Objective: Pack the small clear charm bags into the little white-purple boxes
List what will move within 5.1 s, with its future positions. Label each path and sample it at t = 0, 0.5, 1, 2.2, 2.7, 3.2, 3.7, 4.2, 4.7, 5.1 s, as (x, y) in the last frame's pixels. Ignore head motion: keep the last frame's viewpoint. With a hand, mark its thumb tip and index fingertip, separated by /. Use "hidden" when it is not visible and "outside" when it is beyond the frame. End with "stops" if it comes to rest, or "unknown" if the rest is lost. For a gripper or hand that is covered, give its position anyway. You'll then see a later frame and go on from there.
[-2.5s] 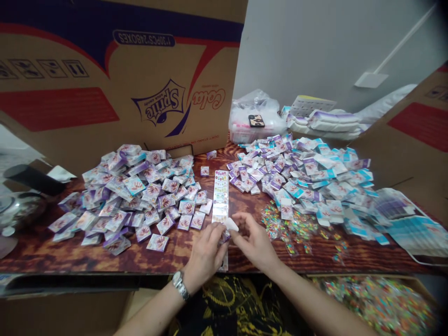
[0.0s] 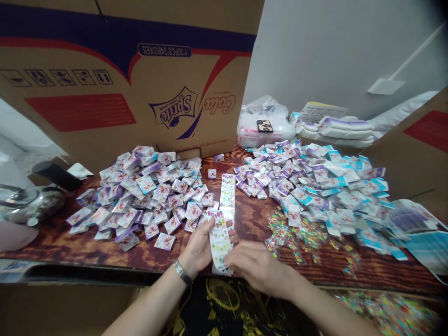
small white-purple box: hidden hidden hidden (245, 217) (241, 219) (234, 231) (231, 244) (227, 250) (225, 253) (229, 252)
small white-purple box: hidden hidden hidden (244, 205) (244, 215) stops
colorful sticker strip: (220, 242) (227, 234) (227, 237) hidden (276, 254) (272, 251) (260, 249) (240, 242) stops
left hand: (217, 216)/(229, 222) (233, 240)/(236, 243) (226, 231)/(232, 237) (243, 244)/(246, 238) (248, 240)/(255, 230) (242, 231)/(245, 221) (232, 233)/(236, 230) (230, 233)/(233, 237) (230, 235)/(233, 241) (233, 237)/(238, 240)
right hand: (235, 260)/(226, 261) (241, 228)/(231, 220) (233, 245)/(226, 244) (252, 207)/(251, 209) (278, 255)/(276, 256) (271, 249)/(269, 247) (262, 248)/(264, 249) (252, 245)/(245, 242) (250, 254)/(239, 254) (244, 244)/(245, 241)

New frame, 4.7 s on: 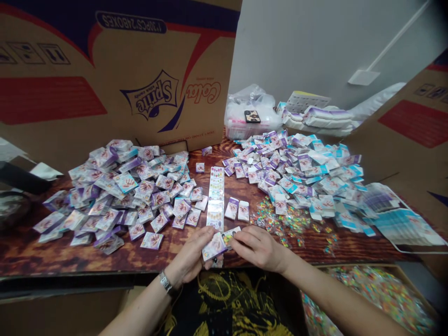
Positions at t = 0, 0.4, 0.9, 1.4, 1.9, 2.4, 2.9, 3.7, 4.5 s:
small white-purple box: (214, 247) (218, 246) (224, 249) (222, 242) (222, 238) (224, 238) (221, 236) (225, 233) (224, 231)
left hand: (218, 229)/(222, 235) (221, 231)/(227, 234) (234, 262)/(226, 229) (220, 251)/(223, 226) (220, 247)/(222, 221) (223, 246)/(224, 221) (221, 243)/(222, 220) (220, 243)/(225, 222) (221, 240)/(224, 217)
right hand: (239, 246)/(228, 247) (232, 237)/(233, 234) (230, 232)/(229, 231) (230, 230)/(230, 230) (233, 232)/(229, 233) (238, 225)/(232, 220) (239, 236)/(230, 227) (232, 233)/(230, 226) (229, 230)/(228, 231)

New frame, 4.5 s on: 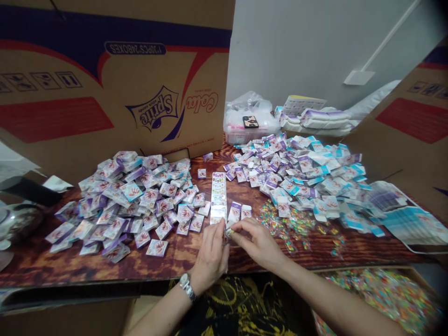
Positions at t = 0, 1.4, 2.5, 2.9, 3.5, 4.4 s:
left hand: (224, 244)/(226, 221) (224, 246)/(225, 223) (223, 245)/(225, 229) (221, 246)/(222, 223) (220, 245)/(216, 218) (154, 169)/(141, 149)
right hand: (231, 234)/(231, 235) (232, 240)/(225, 237) (232, 237)/(226, 233) (229, 233)/(224, 228) (232, 243)/(221, 229) (230, 216)/(223, 207)

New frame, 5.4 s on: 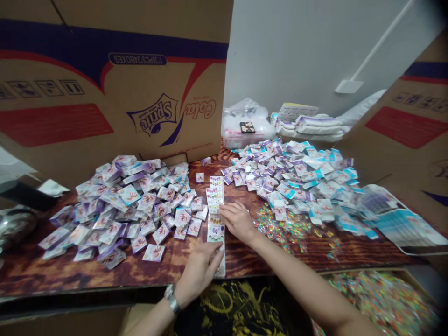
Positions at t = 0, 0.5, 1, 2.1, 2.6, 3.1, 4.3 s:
small white-purple box: (232, 216) (232, 216) (232, 216) (232, 216) (237, 210) (240, 202) (215, 243)
colorful sticker strip: (216, 215) (219, 244) (214, 241) (222, 248) (240, 238) (253, 231) (230, 237)
left hand: (223, 251)/(226, 244) (211, 231)/(224, 237) (222, 254)/(224, 239) (226, 250)/(226, 249) (243, 222)/(245, 212) (237, 218)/(245, 207) (212, 229)/(221, 231)
right hand: (222, 216)/(218, 214) (233, 241)/(224, 236) (227, 253)/(215, 245) (229, 246)/(229, 253) (276, 213)/(273, 214) (256, 232)/(252, 227) (243, 238)/(235, 234)

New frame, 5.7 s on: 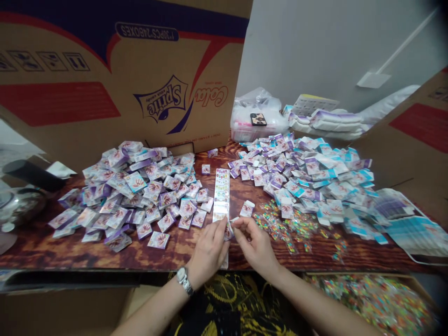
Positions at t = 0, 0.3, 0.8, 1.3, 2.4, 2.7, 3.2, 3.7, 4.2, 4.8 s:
colorful sticker strip: hidden hidden hidden hidden (219, 238) (219, 237) (217, 234) (226, 232) (222, 232) (251, 227)
left hand: (224, 240)/(228, 218) (224, 240)/(229, 217) (223, 241)/(232, 223) (224, 240)/(226, 216) (169, 176)/(157, 155) (207, 218)/(207, 200) (211, 221)/(224, 226) (230, 246)/(232, 244) (221, 235)/(227, 236) (247, 229)/(247, 225)
right hand: (235, 231)/(233, 226) (240, 233)/(233, 227) (235, 231)/(231, 225) (236, 230)/(229, 227) (220, 217)/(218, 195) (218, 217)/(216, 197) (225, 248)/(217, 246) (235, 218)/(227, 214) (230, 245)/(219, 241) (258, 228)/(255, 231)

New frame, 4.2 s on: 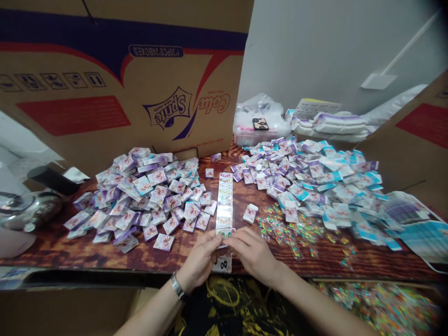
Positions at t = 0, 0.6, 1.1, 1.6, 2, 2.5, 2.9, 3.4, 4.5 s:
small white-purple box: (250, 214) (250, 214) (250, 208) (234, 225) (230, 233) (232, 234) (235, 237) stops
colorful sticker strip: (225, 234) (254, 230) (248, 244) (262, 228) (240, 231) (236, 232) hidden hidden hidden
left hand: (224, 236)/(230, 237) (250, 231)/(250, 227) (258, 216)/(256, 214) (233, 233)/(234, 210) (229, 242)/(232, 218) (230, 244)/(236, 220) (232, 245)/(238, 223) (231, 245)/(238, 226) (231, 244)/(241, 231)
right hand: (233, 247)/(222, 242) (260, 230)/(258, 234) (251, 242)/(251, 236) (264, 232)/(259, 226) (247, 242)/(238, 237) (246, 245)/(234, 241) (241, 233)/(244, 229) (242, 236)/(240, 228) (242, 234)/(241, 225)

